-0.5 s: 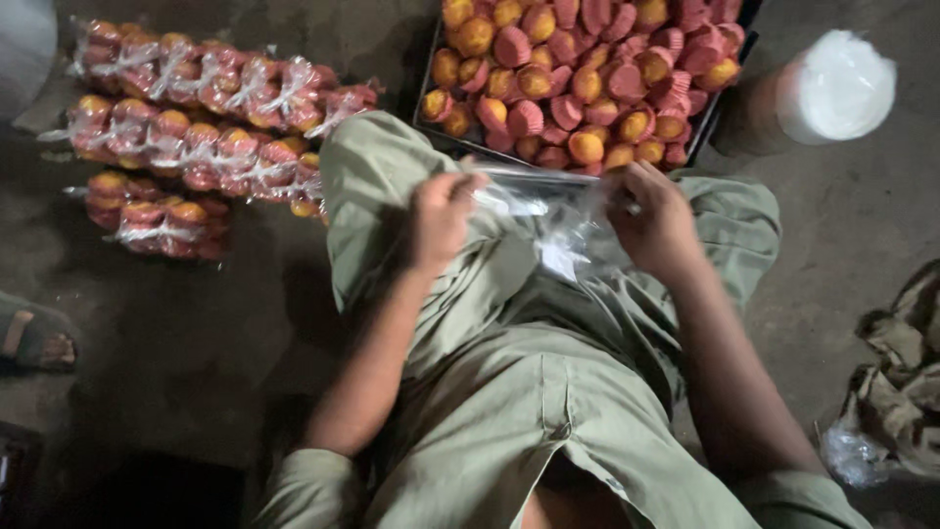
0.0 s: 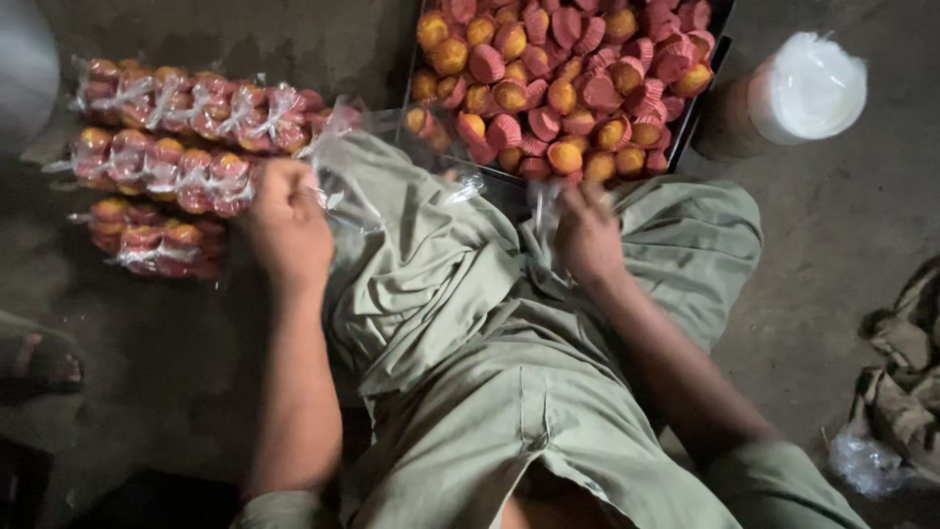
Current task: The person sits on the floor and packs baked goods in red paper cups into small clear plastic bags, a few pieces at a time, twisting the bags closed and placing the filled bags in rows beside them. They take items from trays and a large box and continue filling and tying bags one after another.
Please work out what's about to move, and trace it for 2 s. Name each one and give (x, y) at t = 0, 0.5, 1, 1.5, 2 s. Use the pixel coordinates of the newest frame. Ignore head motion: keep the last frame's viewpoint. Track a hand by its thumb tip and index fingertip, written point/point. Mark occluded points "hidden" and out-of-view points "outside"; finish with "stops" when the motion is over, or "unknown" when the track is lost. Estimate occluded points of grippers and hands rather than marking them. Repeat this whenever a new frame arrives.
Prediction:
small clear plastic bag: (385, 169) (397, 233) (416, 197) (488, 207) (573, 236)
bunch of clear plastic bags: (548, 223) (501, 207) hidden hidden hidden
left hand: (309, 170)/(309, 174) (336, 200)/(329, 217) (396, 168)/(391, 173) (499, 215)/(481, 223) (558, 277)/(563, 239)
right hand: (551, 229)/(550, 214) (514, 234)/(512, 212) (508, 227)/(513, 226) (517, 248)/(510, 232) (588, 213)/(598, 207)

